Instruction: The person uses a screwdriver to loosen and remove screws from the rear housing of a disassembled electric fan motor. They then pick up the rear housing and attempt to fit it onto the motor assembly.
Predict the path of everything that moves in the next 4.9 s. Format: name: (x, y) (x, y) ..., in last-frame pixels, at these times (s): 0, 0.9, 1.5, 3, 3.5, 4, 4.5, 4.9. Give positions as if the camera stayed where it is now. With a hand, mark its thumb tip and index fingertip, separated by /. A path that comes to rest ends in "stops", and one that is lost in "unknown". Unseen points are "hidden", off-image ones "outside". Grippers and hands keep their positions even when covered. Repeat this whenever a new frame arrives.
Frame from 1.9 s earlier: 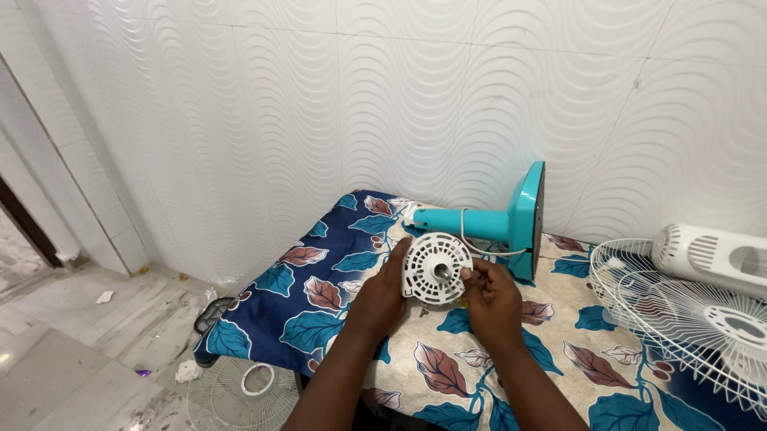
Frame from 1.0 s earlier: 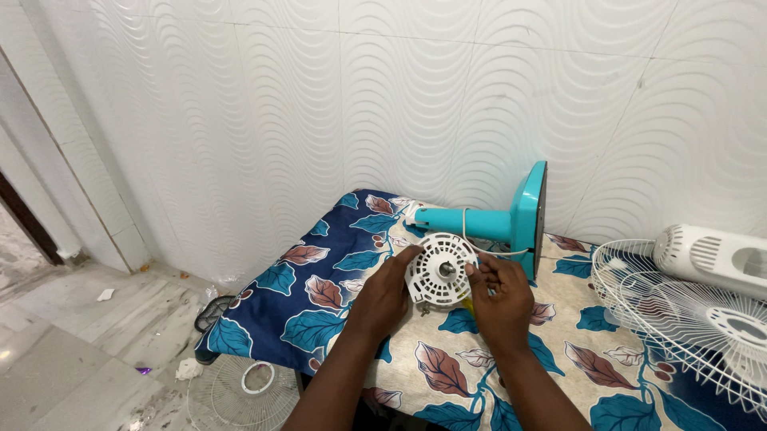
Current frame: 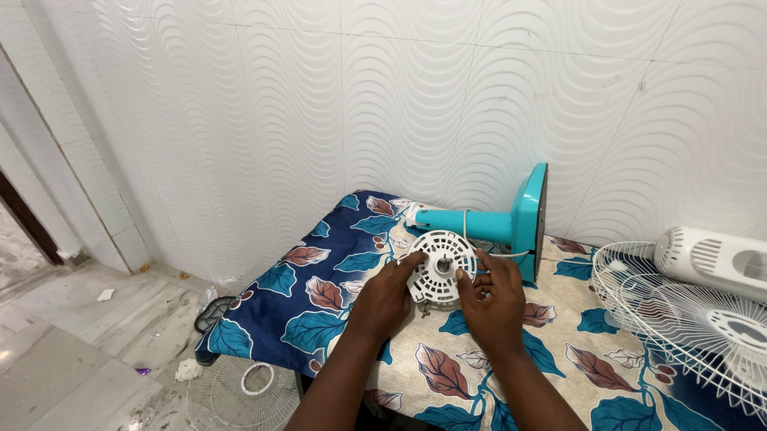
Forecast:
right hand: (457, 275)/(473, 252) (458, 273)/(472, 251) (472, 272)/(482, 247) (463, 260)/(461, 251) (463, 265)/(460, 253) (460, 295)/(473, 284) (496, 289)/(502, 281) (507, 278)/(514, 272)

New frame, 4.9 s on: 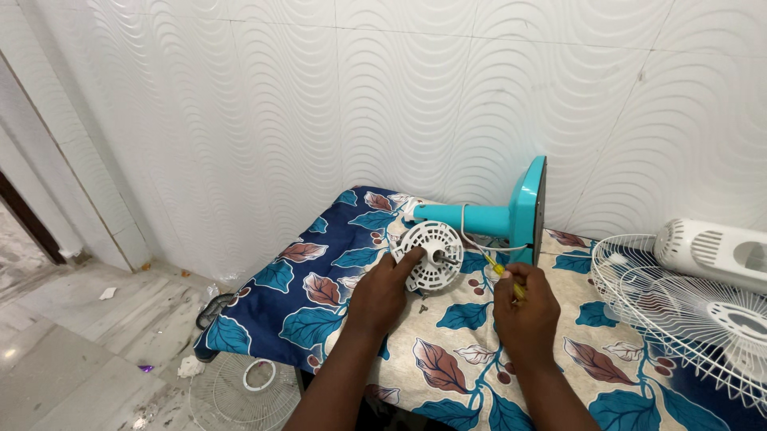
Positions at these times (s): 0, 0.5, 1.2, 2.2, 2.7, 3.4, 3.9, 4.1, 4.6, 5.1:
yellow-handled screwdriver: (501, 272) (486, 278) (482, 278) (476, 276) (478, 276) (489, 274) (485, 278) stops
right hand: (504, 273)/(511, 267) (482, 286)/(488, 270) (477, 286)/(485, 273) (477, 288)/(478, 272) (477, 278)/(487, 279) (488, 279)/(493, 272) (484, 280)/(490, 274) (483, 280)/(488, 275) (482, 280)/(490, 274) (483, 276)/(499, 294)

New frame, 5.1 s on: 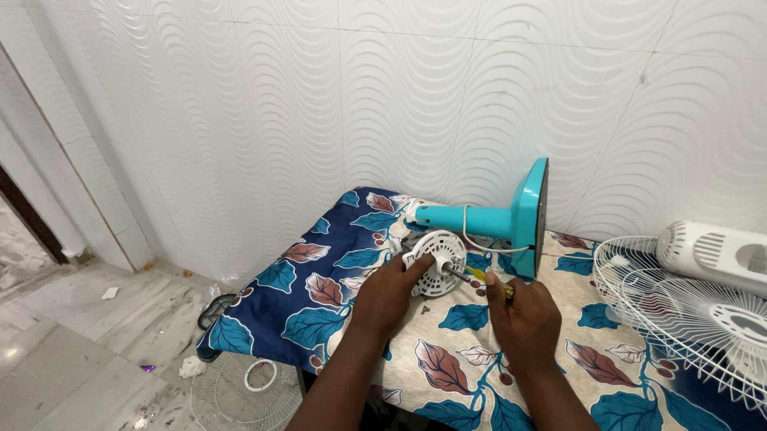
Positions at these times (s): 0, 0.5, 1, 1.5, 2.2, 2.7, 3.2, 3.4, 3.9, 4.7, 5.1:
left hand: (410, 283)/(430, 258) (409, 282)/(430, 256) (408, 281)/(430, 255) (408, 282)/(429, 254) (411, 278)/(427, 256) (402, 275)/(410, 243) (406, 273)/(418, 248) (401, 282)/(418, 248) (401, 281)/(415, 247) (398, 278)/(398, 237) (396, 280)/(398, 237)
right hand: (485, 277)/(501, 296) (490, 278)/(495, 270) (492, 278)/(501, 290) (493, 277)/(500, 271) (483, 282)/(496, 272) (487, 281)/(496, 288) (488, 281)/(496, 283) (484, 282)/(493, 278) (477, 285)/(490, 274) (484, 279)/(498, 288) (475, 287)/(494, 286)

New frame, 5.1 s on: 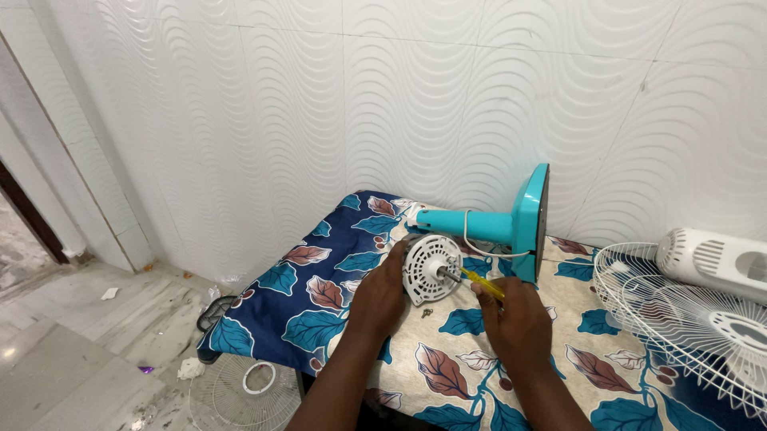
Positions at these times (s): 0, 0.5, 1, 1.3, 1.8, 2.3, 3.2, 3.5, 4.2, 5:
fan motor with white vented housing: (431, 267) (432, 269) (435, 269) (438, 272) (434, 267) (440, 275) (447, 276) stops
yellow-handled screwdriver: (478, 280) (478, 281) (494, 276) (483, 279) (484, 280) (483, 292) stops
left hand: (398, 281)/(400, 239) (402, 283)/(401, 241) (407, 281)/(403, 244) (414, 283)/(409, 248) (407, 280)/(401, 247) (415, 285)/(410, 257) (420, 290)/(415, 263) (420, 293)/(415, 258) (443, 317)/(421, 253) (434, 289)/(417, 251)
right hand: (476, 290)/(495, 289) (477, 286)/(500, 302) (503, 281)/(510, 285) (488, 291)/(493, 274) (477, 304)/(473, 285) (455, 309)/(479, 266) (444, 320)/(484, 253) (441, 320)/(481, 259) (446, 316)/(483, 260) (444, 314)/(484, 256)

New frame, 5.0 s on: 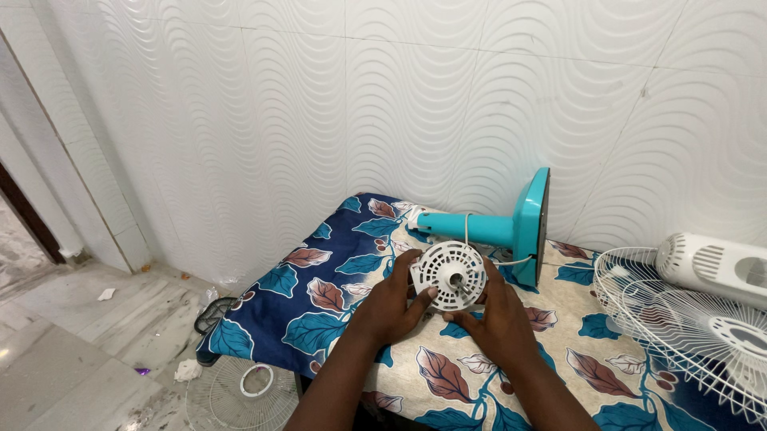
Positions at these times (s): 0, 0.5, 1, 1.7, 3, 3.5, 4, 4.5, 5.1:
fan motor with white vented housing: (449, 275) (439, 270) (436, 268) (432, 266) (427, 256) (444, 274) (449, 276) stops
left hand: (434, 291)/(418, 253) (428, 284)/(407, 249) (426, 284)/(405, 249) (423, 283)/(406, 258) (422, 274)/(397, 284) (434, 295)/(410, 293) (441, 300)/(415, 297) (443, 303)/(418, 297) (421, 294)/(416, 294)
right hand: (444, 316)/(484, 258) (459, 309)/(474, 282) (450, 321)/(454, 314) (435, 325)/(428, 307) (439, 304)/(439, 295) (447, 297)/(443, 289) (456, 302)/(447, 292) (453, 297)/(454, 289) (447, 299)/(451, 292)

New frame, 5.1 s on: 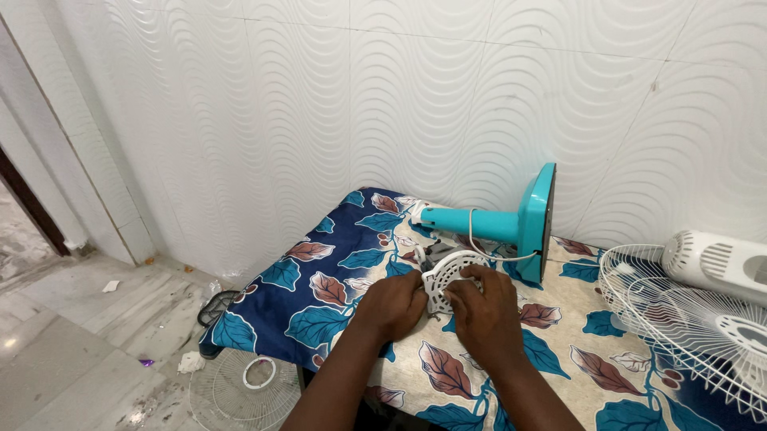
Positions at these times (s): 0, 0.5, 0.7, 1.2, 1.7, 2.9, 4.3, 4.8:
fan motor with white vented housing: (449, 275) (449, 276) (449, 276) (448, 276) (448, 276) (446, 274) (417, 250) (419, 249)
left hand: (423, 290)/(417, 291) (425, 292)/(417, 292) (425, 295)/(418, 293) (431, 295)/(418, 292) (432, 293)/(420, 292) (435, 291)/(415, 293) (422, 271)/(395, 273) (420, 277)/(396, 271)
right hand: (448, 295)/(452, 288) (448, 300)/(453, 290) (447, 299)/(453, 289) (449, 299)/(451, 288) (448, 297)/(451, 287) (447, 297)/(449, 283) (462, 297)/(465, 282) (461, 287)/(461, 272)

